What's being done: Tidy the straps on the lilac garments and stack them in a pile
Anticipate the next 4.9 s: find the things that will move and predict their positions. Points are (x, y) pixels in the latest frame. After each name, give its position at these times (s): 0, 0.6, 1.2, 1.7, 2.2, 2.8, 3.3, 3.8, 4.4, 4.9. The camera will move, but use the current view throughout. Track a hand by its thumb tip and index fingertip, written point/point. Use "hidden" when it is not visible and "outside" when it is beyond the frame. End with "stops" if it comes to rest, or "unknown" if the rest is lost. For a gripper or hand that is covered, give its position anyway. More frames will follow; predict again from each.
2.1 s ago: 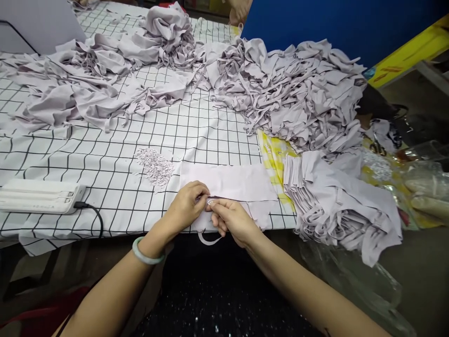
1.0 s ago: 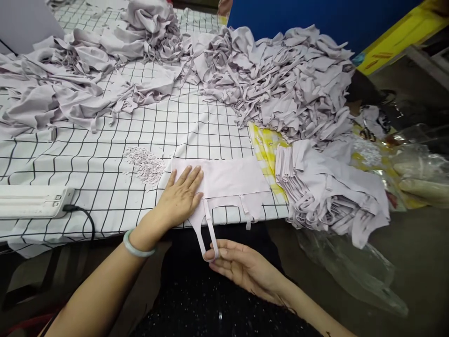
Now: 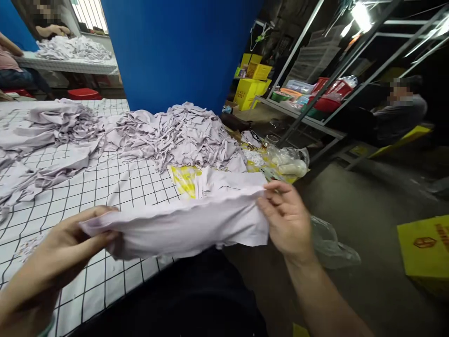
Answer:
lilac garment with straps: (189, 225) (237, 185) (236, 188) (243, 188) stops
lilac garment with straps: hidden hidden hidden hidden (133, 205) (122, 263) (124, 263) outside (125, 315) (120, 278)
right hand: (255, 198)/(262, 188) (264, 170)/(267, 170) (251, 182)/(248, 173) (157, 169)/(156, 173) (145, 209)/(146, 212) (166, 177)/(161, 176) unknown

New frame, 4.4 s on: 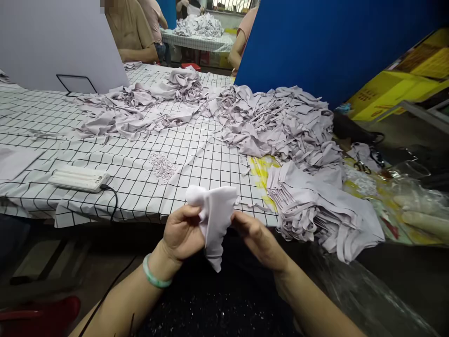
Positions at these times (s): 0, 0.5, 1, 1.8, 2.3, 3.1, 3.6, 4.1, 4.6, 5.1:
lilac garment with straps: (216, 217) (232, 189) (230, 185) (239, 178) (222, 179) (220, 200) (219, 191) (220, 193) (219, 194) (216, 196)
left hand: (203, 202)/(220, 200) (193, 183)/(193, 153) (203, 188)/(208, 180) (185, 160)/(190, 163) (171, 185)/(180, 166) (188, 174)/(190, 167) (197, 209)/(194, 180) (191, 201)/(188, 192) (183, 198)/(185, 195) (200, 206)/(200, 184)
right hand: (239, 217)/(218, 217) (295, 182)/(280, 185) (252, 166)/(252, 164) (298, 199)/(305, 208) (270, 193)/(274, 198) (252, 184)/(251, 183) (256, 198)/(248, 194) (262, 197)/(256, 198) (259, 201)/(252, 202) (238, 201)/(239, 183)

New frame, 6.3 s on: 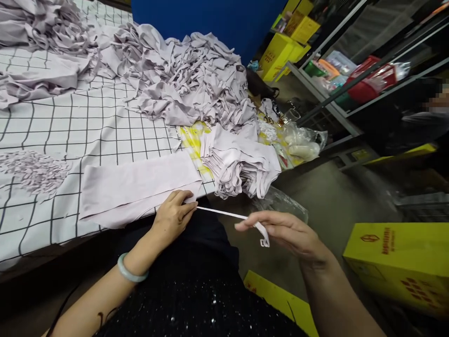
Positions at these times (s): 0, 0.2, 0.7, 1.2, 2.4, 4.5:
lilac garment with straps: (139, 190) (138, 188) (140, 187) (143, 189) (139, 181) (151, 185)
left hand: (196, 206)/(199, 204) (195, 206)/(199, 205) (185, 201)/(190, 204) (182, 220)/(187, 220) (163, 182)/(166, 186) (178, 187)/(179, 168)
right hand: (262, 226)/(246, 223) (252, 205)/(244, 203) (187, 208)/(185, 219) (184, 218)/(186, 230) (170, 177)/(169, 186) (198, 225)/(198, 213)

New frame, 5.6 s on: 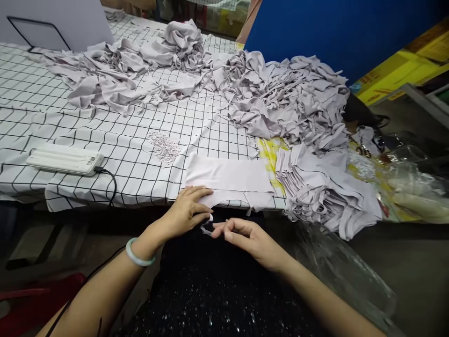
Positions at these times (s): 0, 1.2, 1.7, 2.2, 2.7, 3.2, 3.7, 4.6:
lilac garment with straps: (228, 181) (227, 168) (227, 175) (227, 177) (228, 174) (228, 171) stops
left hand: (208, 214)/(214, 212) (206, 190)/(214, 186) (210, 202)/(212, 207) (211, 209)/(212, 214) (205, 179)/(208, 182) stops
right hand: (220, 230)/(218, 235) (232, 168)/(226, 178) (211, 204)/(219, 221) (216, 211)/(216, 223) (211, 183)/(212, 194) (211, 180)/(212, 190) (213, 174)/(212, 182) (212, 173)/(211, 182)

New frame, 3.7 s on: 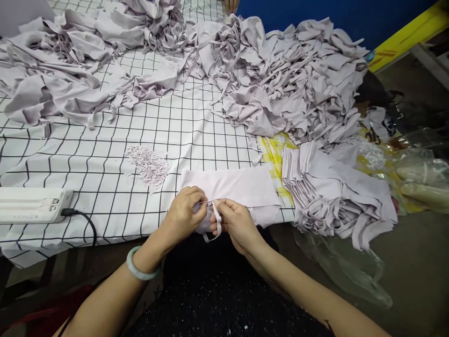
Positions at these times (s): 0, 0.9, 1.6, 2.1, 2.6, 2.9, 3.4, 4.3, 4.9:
lilac garment with straps: (230, 193) (231, 193) (234, 195) (231, 197) (231, 201) (242, 208) outside (342, 182) (356, 187)
left hand: (204, 202)/(207, 206) (204, 201)/(207, 205) (205, 202)/(207, 208) (205, 208)/(212, 204) (190, 180)/(189, 170) (187, 190)/(190, 186) outside/(400, 193) (320, 166)/(319, 146) (239, 159)/(232, 137)
right hand: (213, 201)/(212, 208) (212, 201)/(212, 209) (210, 201)/(212, 211) (225, 234)/(218, 249) (270, 181)/(272, 182) (279, 185)/(285, 186) outside (365, 186)/(363, 172) (253, 90)/(249, 90)

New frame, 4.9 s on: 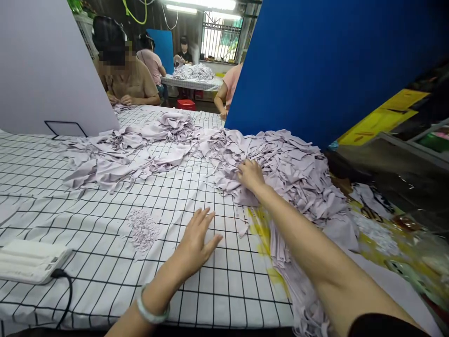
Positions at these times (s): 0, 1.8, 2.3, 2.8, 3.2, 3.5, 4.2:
lilac garment with straps: (242, 185) (223, 278) (216, 246) (217, 266) (212, 262) (204, 265) (217, 261)
left hand: (220, 232)/(216, 210) (200, 266)/(200, 272) (195, 246)/(190, 234) (193, 249)/(198, 236) (198, 243)/(207, 239) (192, 272)/(194, 257) (211, 266)/(201, 261)
right hand: (236, 173)/(234, 171) (265, 267)/(272, 284) (258, 250)/(266, 257) (254, 262)/(264, 246) (246, 264)/(241, 251) (249, 264)/(247, 265) (235, 246)/(234, 246)

